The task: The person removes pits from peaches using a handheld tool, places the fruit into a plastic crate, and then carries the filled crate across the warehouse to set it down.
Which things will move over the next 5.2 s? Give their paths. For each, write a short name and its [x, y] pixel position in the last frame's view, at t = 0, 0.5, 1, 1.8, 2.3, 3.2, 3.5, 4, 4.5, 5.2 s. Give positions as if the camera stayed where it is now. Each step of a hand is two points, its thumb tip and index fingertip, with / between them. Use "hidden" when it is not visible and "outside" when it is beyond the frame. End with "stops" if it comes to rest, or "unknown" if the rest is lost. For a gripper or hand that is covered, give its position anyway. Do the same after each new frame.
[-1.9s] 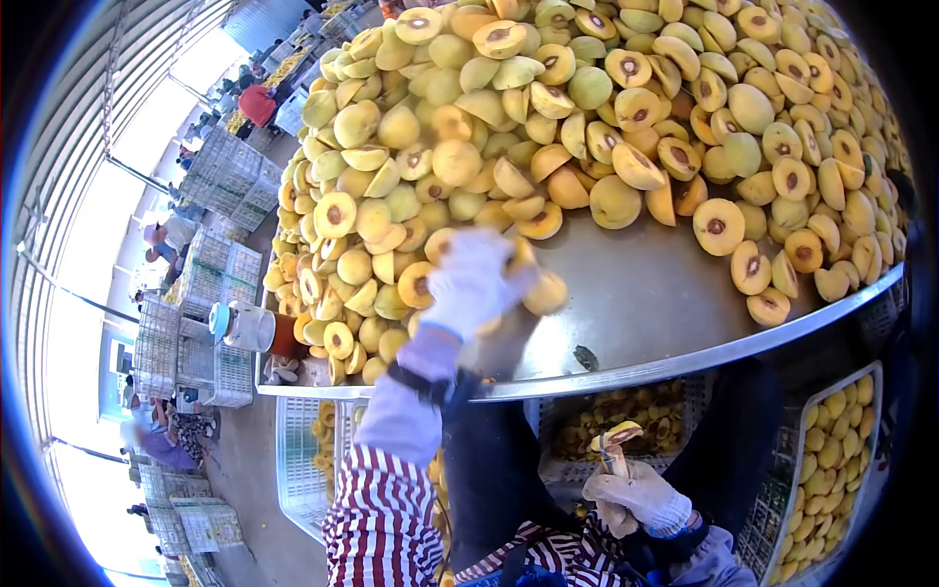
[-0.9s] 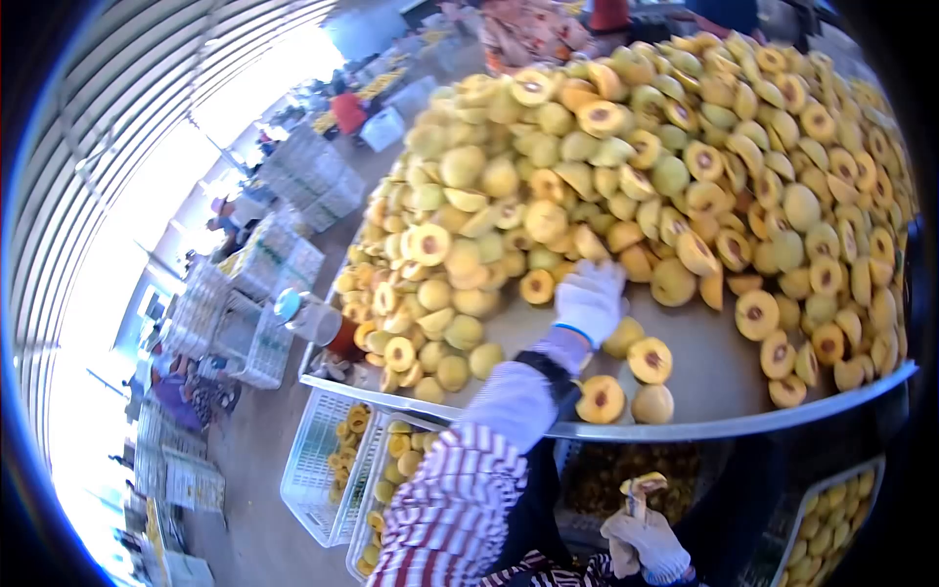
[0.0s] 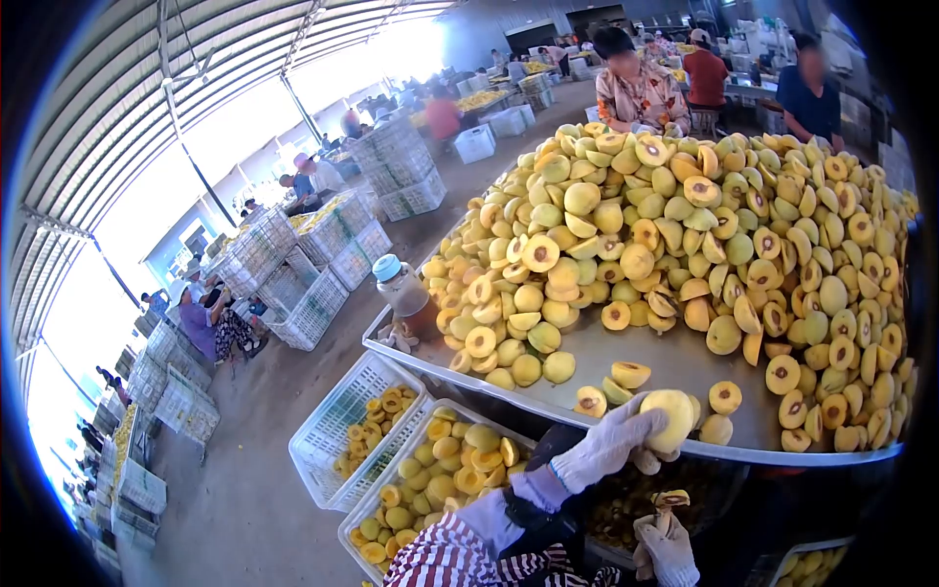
metal pitting tool with wooden handle: [663, 517] [692, 507] [692, 505] [640, 523] [642, 526] [647, 541] [652, 528] [654, 520] [645, 519] [651, 534]
yellow peach half: [668, 420] [661, 460] [634, 522] [632, 491] [657, 502] hidden hidden hidden hidden hidden
yellow peach half: [590, 402] [590, 402] [590, 402] [590, 402] [590, 402] [590, 402] [604, 405] [629, 456] [651, 494] [667, 507]
left hand: [663, 416]/[672, 399] [658, 479]/[661, 445] [625, 534]/[644, 501] [622, 462]/[648, 452] [661, 475]/[674, 465] [555, 424]/[554, 416] [613, 407]/[600, 389] [642, 442]/[649, 433] [652, 454]/[672, 469] [684, 478]/[688, 481]
right hand: [646, 523]/[640, 527] [667, 517]/[669, 510] [672, 512]/[663, 510] [618, 537]/[630, 534] [623, 533]/[628, 531] [626, 567]/[626, 574] [628, 555]/[625, 566] [629, 538]/[628, 545] [624, 528]/[625, 527] [628, 542]/[620, 560]

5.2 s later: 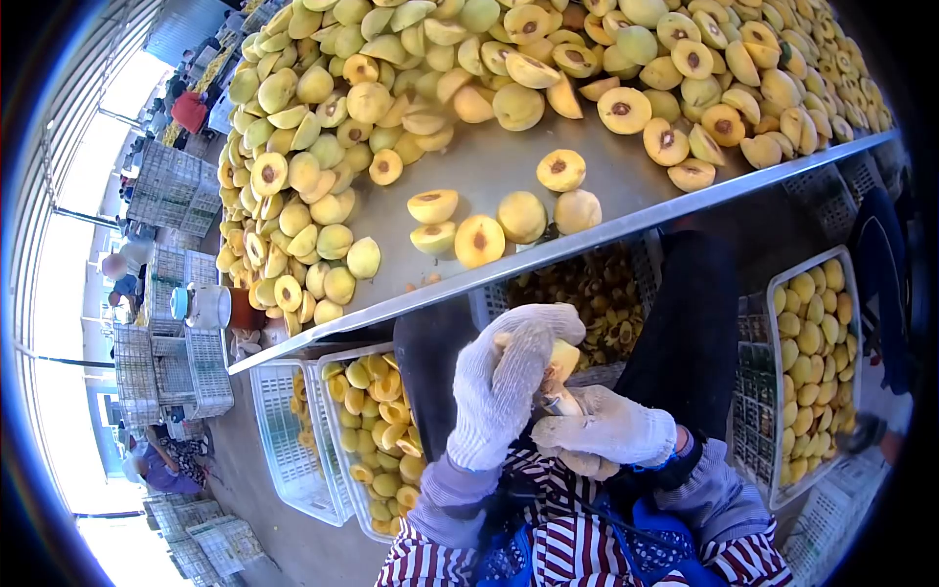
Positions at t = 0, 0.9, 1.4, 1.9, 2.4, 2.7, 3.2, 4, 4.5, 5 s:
metal pitting tool with wooden handle: [562, 401] [549, 386] [560, 362] [567, 362] [575, 360] [572, 362] [583, 388] [588, 398] [576, 358] [565, 371]
greenish-yellow peach half: [433, 238] [433, 238] [477, 269] [542, 330] [552, 329] [555, 332] [582, 347] [467, 353] hidden hidden
yellow peach half: [433, 205] [433, 205] [433, 205] [433, 205] [433, 205] [433, 205] [433, 205] [433, 205] [478, 197] [486, 308]
left hand: [538, 326]/[558, 315] [386, 309]/[375, 297] [481, 260]/[473, 225] [495, 296]/[524, 265] [501, 307]/[530, 270] [512, 318]/[533, 278] [562, 317]/[578, 301] [411, 314]/[464, 307] [488, 202]/[449, 187] [502, 302]/[482, 274]
right hand: [534, 433]/[547, 450] [536, 424]/[549, 433] [537, 400]/[536, 391] [541, 389]/[542, 380] [547, 387]/[552, 387] [545, 389]/[548, 388] [553, 413]/[566, 443] [585, 437]/[587, 451] [556, 388]/[566, 403] [548, 396]/[557, 381]

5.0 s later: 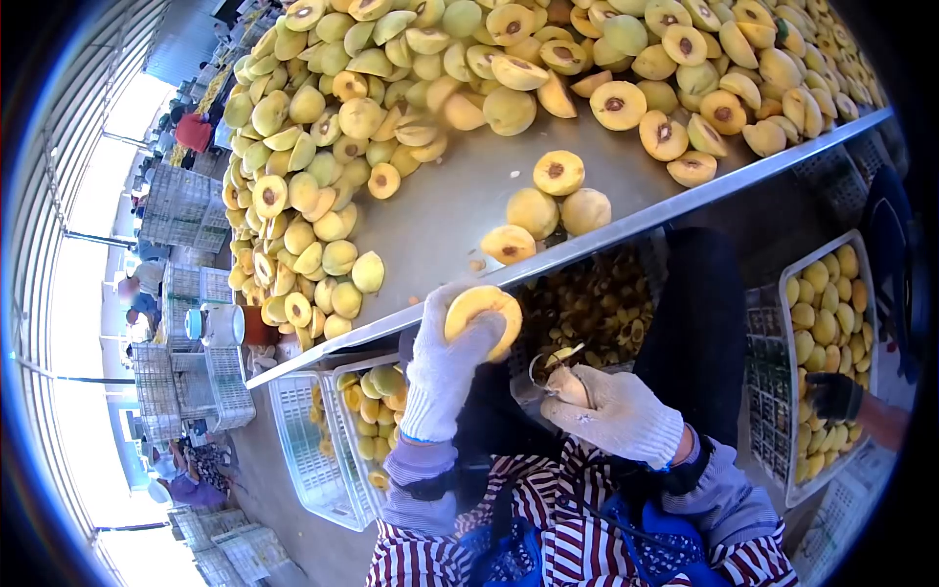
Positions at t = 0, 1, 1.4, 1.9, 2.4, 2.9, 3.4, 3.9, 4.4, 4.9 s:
metal pitting tool with wooden handle: [563, 383] [589, 390] [596, 399] [602, 408] [588, 408] [585, 381] [583, 365] [592, 394] [564, 411] [538, 426]
yellow peach half: [483, 321] [579, 350] [591, 362] [629, 362] [507, 346] hidden hidden hidden hidden hidden
yellow peach half: [508, 244] [508, 244] [508, 244] [508, 244] [508, 244] [513, 242] [557, 329] [584, 357] hidden hidden
left hand: [496, 317]/[477, 288] [586, 369]/[561, 308] [606, 371]/[595, 322] [615, 367]/[615, 318] [446, 316]/[480, 292] [527, 236]/[495, 213] [523, 280]/[561, 272] [573, 310]/[598, 307] [507, 441]/[501, 414] [360, 443]/[349, 432]
right hand: [545, 409]/[557, 392] [560, 421]/[571, 439] [590, 419]/[610, 452] [596, 426]/[597, 454] [579, 456]/[581, 465] [564, 422]/[578, 432] [556, 393]/[559, 394] [565, 426]/[577, 441] [580, 430]/[593, 413] [549, 448]/[559, 447]

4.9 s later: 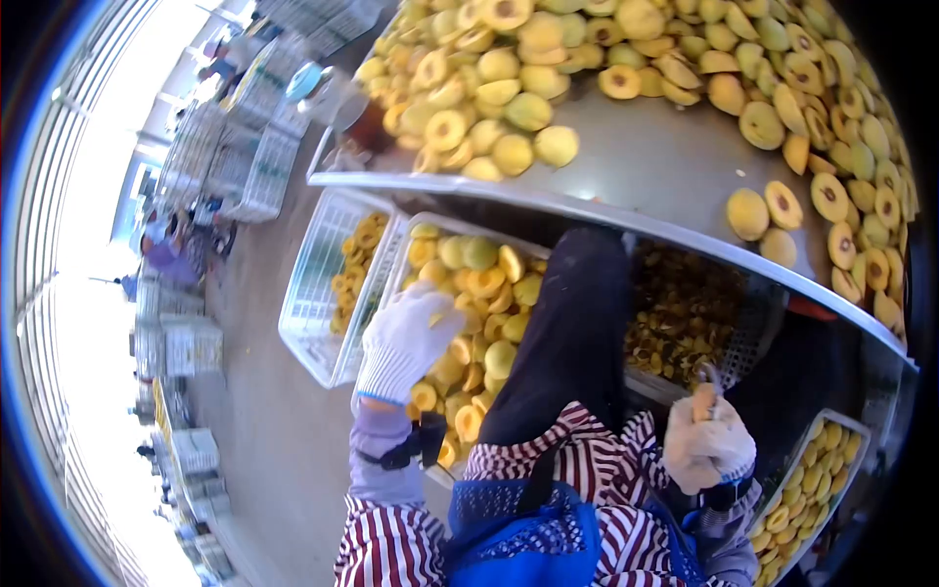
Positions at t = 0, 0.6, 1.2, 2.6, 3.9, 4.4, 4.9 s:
metal pitting tool with wooden handle: [706, 393] [761, 359] [765, 356] [774, 373] [786, 391] [782, 371] [776, 357]
yellow peach half: [747, 214] [757, 208] [767, 320] [779, 330] [698, 291] hidden hidden
yellow peach half: [784, 204] [784, 204] [784, 204] [784, 204] [784, 204] [788, 206] [779, 274]
left hand: [470, 309]/[459, 290] [759, 233]/[757, 177] [793, 283]/[783, 279] [800, 346]/[812, 316] [718, 239]/[710, 242] [799, 217]/[786, 170] [807, 268]/[795, 240]
right hand: [706, 418]/[710, 421] [743, 376]/[730, 401] [755, 360]/[735, 361] [766, 377]/[747, 416] [785, 411]/[764, 434] [769, 387]/[757, 415] [769, 363]/[747, 370]

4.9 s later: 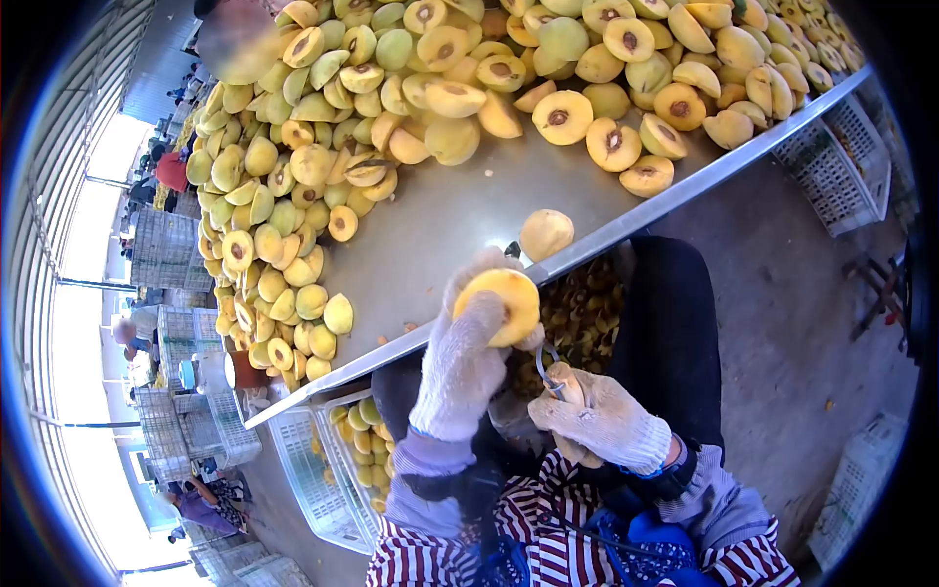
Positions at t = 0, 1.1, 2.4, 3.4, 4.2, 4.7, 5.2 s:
metal pitting tool with wooden handle: [559, 379] [544, 440] [558, 378] [556, 384] [549, 410] [565, 431] [559, 413]
yellow peach half: [497, 307] [430, 390] hidden hidden hidden hidden hidden
pale yellow peach half: [546, 235] [546, 235] [533, 347] [519, 359] [539, 374] [549, 380] [559, 388]
left hand: [485, 299]/[490, 256] [375, 355]/[423, 343] [479, 319]/[530, 292] [483, 348]/[507, 306] [513, 358]/[534, 332] [563, 407]/[560, 357] [532, 369]/[565, 348]
right hand: [531, 408]/[535, 413] [538, 487]/[549, 499] [533, 405]/[531, 394] [528, 411]/[529, 398] [520, 436]/[537, 456] [546, 454]/[555, 474] [564, 423]/[552, 455]

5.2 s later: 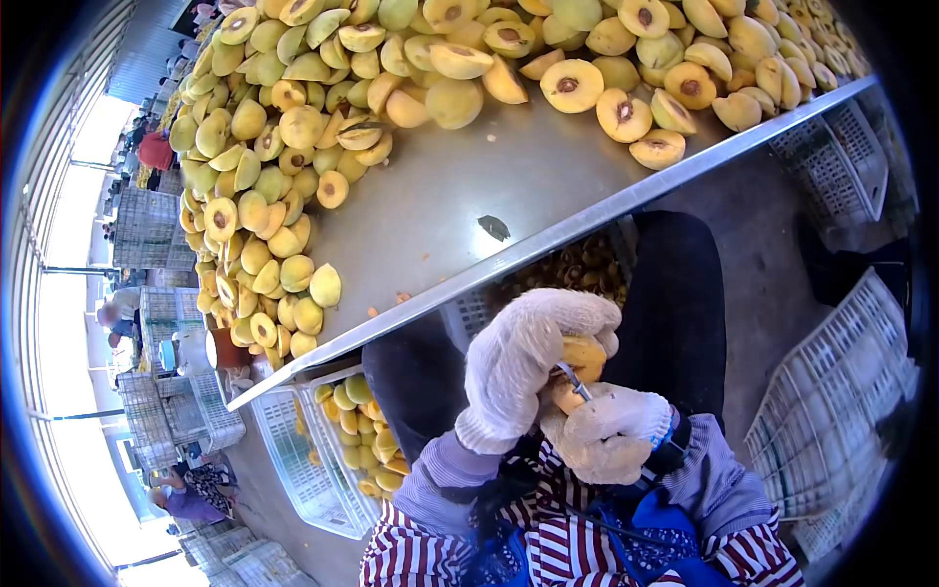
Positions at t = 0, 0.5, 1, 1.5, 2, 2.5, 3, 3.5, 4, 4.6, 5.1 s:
metal pitting tool with wooden handle: [572, 387] [565, 396] [517, 385] [492, 375] [477, 383] [482, 396] [512, 381] [518, 379] [530, 388] [542, 419] [555, 416]
pale yellow peach half: [581, 358] [438, 341] hidden hidden hidden hidden hidden hidden hidden hidden hidden
yellow peach half: hidden hidden hidden [316, 286] [342, 270] [407, 238] [407, 234] [472, 346] [501, 365] [534, 375] hidden
left hand: [559, 335]/[588, 314] [370, 313]/[432, 289] [269, 324]/[251, 313] [307, 311]/[295, 303] [284, 304]/[272, 313] [404, 254]/[373, 228] [409, 245]/[379, 232] [429, 340]/[467, 297] [446, 371]/[480, 317] [510, 372]/[518, 345] [548, 366]/[542, 332]
right hand: [577, 399]/[566, 432] [555, 436]/[604, 443] [516, 419]/[545, 448] [494, 410]/[510, 433] [476, 417]/[497, 437] [470, 429]/[495, 447] [487, 416]/[503, 416] [491, 414]/[496, 399] [504, 410]/[515, 395] [523, 460]/[548, 481] [536, 440]/[554, 469]

